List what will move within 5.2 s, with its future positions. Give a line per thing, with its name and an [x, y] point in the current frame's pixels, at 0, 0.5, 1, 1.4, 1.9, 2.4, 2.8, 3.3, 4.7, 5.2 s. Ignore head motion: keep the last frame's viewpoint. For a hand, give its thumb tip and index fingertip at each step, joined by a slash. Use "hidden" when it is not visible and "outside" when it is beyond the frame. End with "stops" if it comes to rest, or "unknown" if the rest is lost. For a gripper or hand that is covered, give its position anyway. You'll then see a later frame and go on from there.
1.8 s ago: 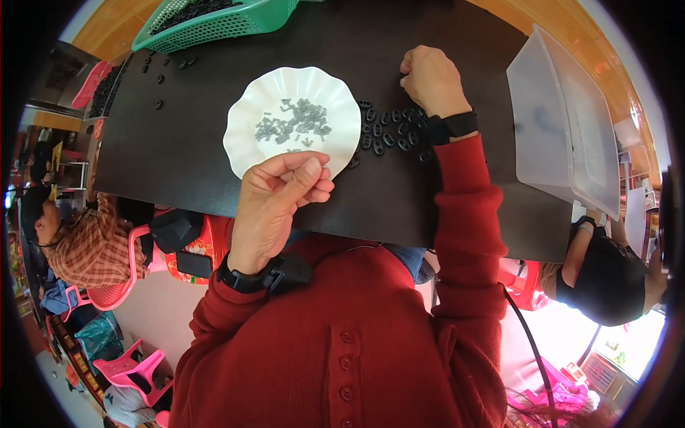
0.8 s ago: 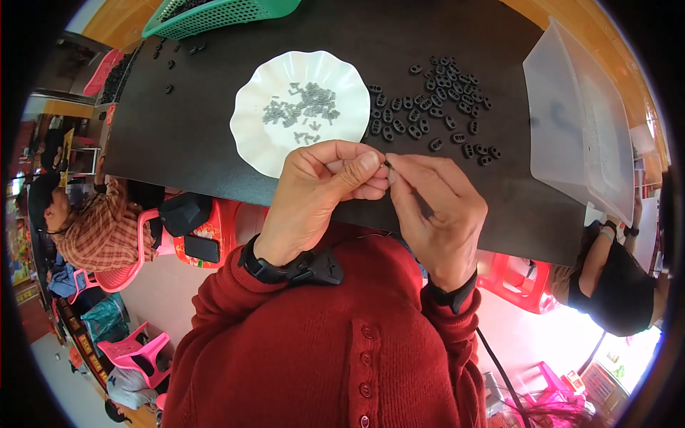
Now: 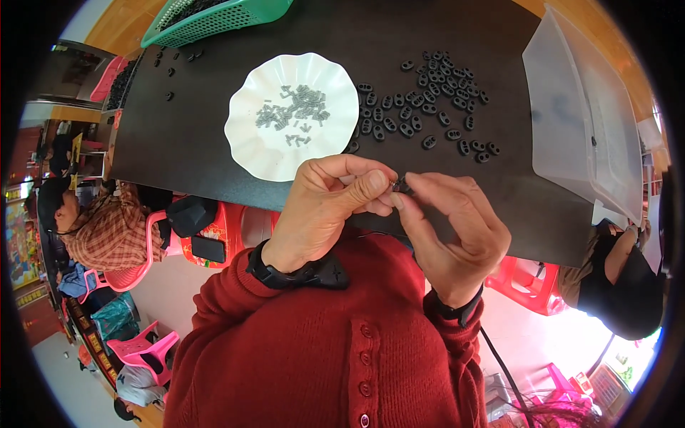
small black plastic cord-lock piece: [401, 185] [397, 191] [397, 197] [400, 204] [405, 208] [408, 212] [410, 211] [413, 211] [412, 209] [434, 195]
left hand: [370, 184]/[386, 186] [368, 183]/[381, 186] [376, 186]/[385, 187] [385, 201]/[390, 198] [391, 206]/[398, 208] [389, 202]/[396, 210] [390, 204]/[396, 209] [396, 208]/[401, 209] [397, 206]/[400, 211] [419, 196]/[426, 194]
right hand: [404, 210]/[413, 192] [404, 218]/[409, 192] [405, 221]/[408, 197] [403, 226]/[404, 203] [411, 235]/[416, 208] [412, 238]/[415, 210] [413, 237]/[417, 209] [415, 236]/[420, 210] [412, 233]/[419, 208] [428, 214]/[437, 190]

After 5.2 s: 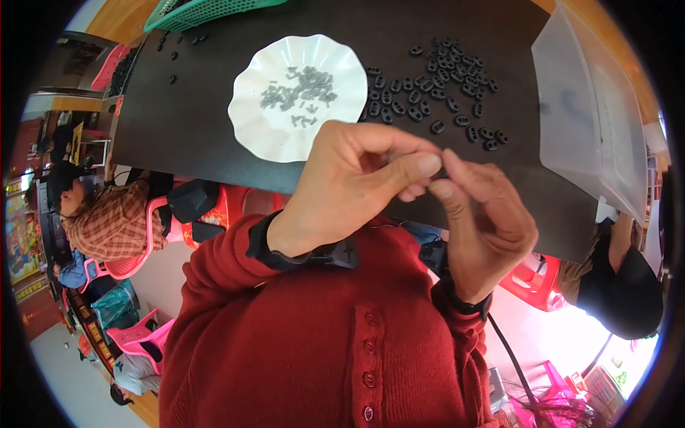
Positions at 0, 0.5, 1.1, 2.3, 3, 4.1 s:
small black plastic cord-lock piece: [441, 173] [435, 146] [426, 153] [411, 163] [412, 167] [419, 171]
left hand: [425, 174]/[432, 173] [406, 154]/[417, 148] [390, 152]/[399, 153] [400, 163]/[397, 171] [402, 168]/[397, 178] [403, 167]/[404, 176]
right hand: [434, 194]/[444, 168] [428, 175]/[437, 142] [427, 174]/[433, 155] [420, 177]/[422, 169] [423, 178]/[425, 168] [430, 180]/[431, 173]

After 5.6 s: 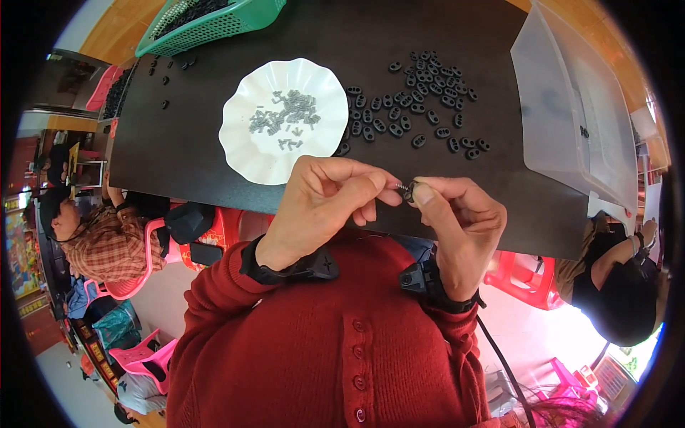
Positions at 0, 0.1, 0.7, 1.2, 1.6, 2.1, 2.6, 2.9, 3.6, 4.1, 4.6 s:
small black plastic cord-lock piece: [408, 193] [409, 192] [400, 196] [445, 197] [481, 192] [487, 198] [477, 192] [471, 190] [466, 192] [461, 189] [459, 193]
tiny metal spring: [400, 186] [401, 187] [424, 186] [441, 186] [474, 184] [482, 190] hidden hidden hidden hidden hidden
left hand: [375, 183]/[392, 197] [372, 181]/[391, 195] [388, 199]/[393, 199] [399, 194]/[407, 187] [422, 176]/[423, 149] [451, 167]/[446, 172] [473, 194]/[469, 191] [465, 192]/[464, 189] [454, 192]/[453, 195] [449, 190]/[447, 196] [452, 195]/[448, 201]
right hand: [420, 204]/[419, 196] [419, 203]/[418, 195] [408, 206]/[410, 201] [451, 206]/[452, 196] [487, 204]/[486, 188] [491, 207]/[489, 193] [481, 206]/[484, 191] [474, 204]/[478, 190] [477, 198]/[467, 193] [471, 194]/[461, 192] [467, 198]/[460, 198]

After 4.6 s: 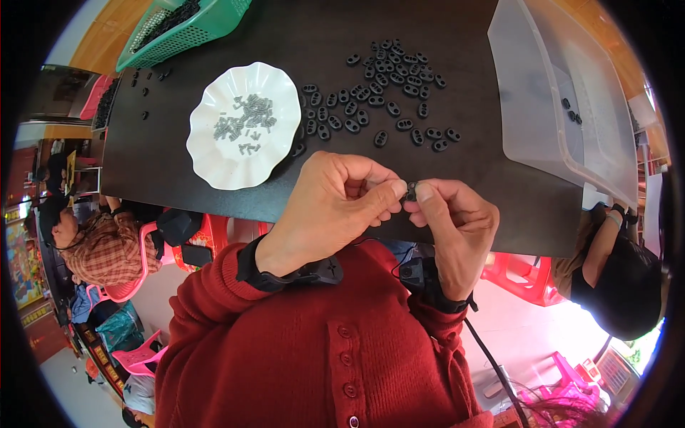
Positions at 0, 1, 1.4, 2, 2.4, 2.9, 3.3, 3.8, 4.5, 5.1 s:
small black plastic cord-lock piece: [411, 192] [409, 189] [405, 196] [405, 195] [417, 195] [407, 202] [395, 196] [403, 191] [374, 182] [349, 180]
tiny metal spring: hidden [400, 185] [400, 182] [399, 179] [399, 177] [386, 188] hidden hidden hidden hidden
left hand: [399, 195]/[399, 202] [385, 180]/[396, 191] [383, 188]/[395, 192] [378, 184]/[394, 182] [380, 180]/[393, 179] [377, 188]/[386, 191] [370, 190]/[373, 163] [368, 199]/[377, 192] [320, 180]/[339, 180] [330, 178]/[343, 184]
right hand: [420, 198]/[414, 198] [420, 199]/[415, 197] [413, 216]/[416, 202] [399, 216]/[414, 196] [410, 221]/[429, 194] [403, 224]/[414, 198] [395, 219]/[401, 193] [398, 215]/[403, 197] [380, 197]/[384, 175] [351, 191]/[349, 173]

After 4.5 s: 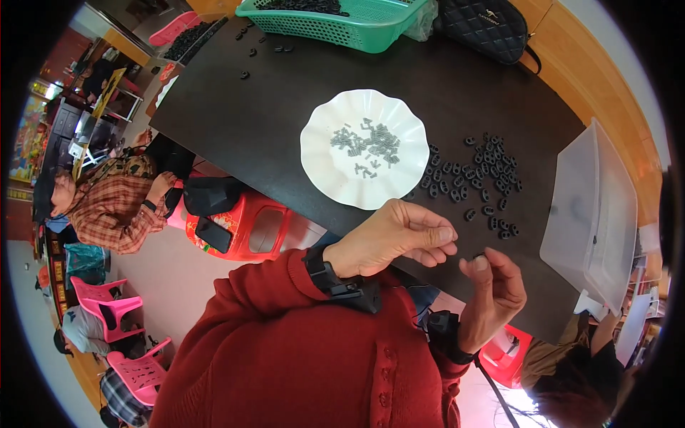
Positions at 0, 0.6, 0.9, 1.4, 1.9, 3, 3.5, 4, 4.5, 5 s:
small black plastic cord-lock piece: [478, 258] [459, 248] [449, 243] [456, 250] [455, 249] [502, 250] [489, 248] [489, 259] [478, 266] [470, 266]
tiny metal spring: hidden hidden hidden hidden hidden [447, 254] [447, 254] [447, 254] [454, 258] [461, 262]
left hand: [444, 242]/[449, 244] [444, 240]/[446, 246] [443, 238]/[445, 244] [442, 242]/[442, 245] [441, 247]/[440, 249] [428, 242]/[432, 234] [436, 267]/[441, 259] [428, 260]/[436, 246] [438, 259]/[441, 256] [455, 262]/[444, 267]
right hand: [480, 271]/[487, 256] [452, 254]/[459, 242] [443, 264]/[456, 242] [443, 270]/[462, 246] [443, 271]/[461, 248] [494, 263]/[501, 248] [484, 263]/[493, 248] [486, 273]/[491, 261] [479, 277]/[478, 270] [469, 277]/[473, 267]

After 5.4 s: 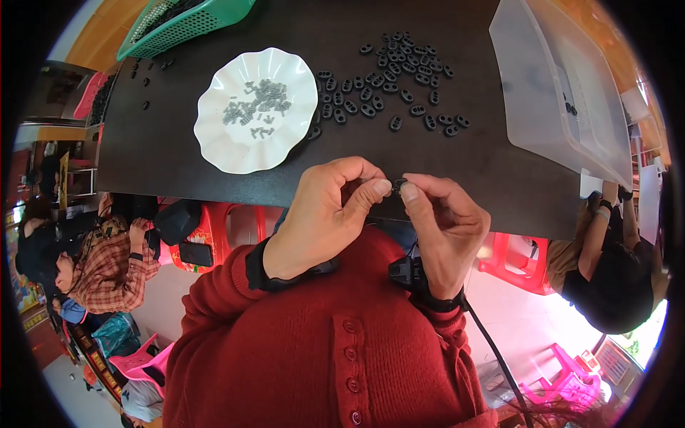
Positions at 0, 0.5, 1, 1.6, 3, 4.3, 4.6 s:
small black plastic cord-lock piece: [398, 188] [396, 189] [399, 189] [406, 188] [404, 190] [413, 180] [433, 181]
tiny metal spring: hidden hidden hidden [395, 187] hidden hidden [422, 180]
right hand: [405, 204]/[406, 193] [403, 202]/[407, 193] [407, 201]/[409, 193] [412, 203]/[415, 194] [410, 208]/[413, 199] [416, 196]/[417, 188] [439, 191]/[438, 183]

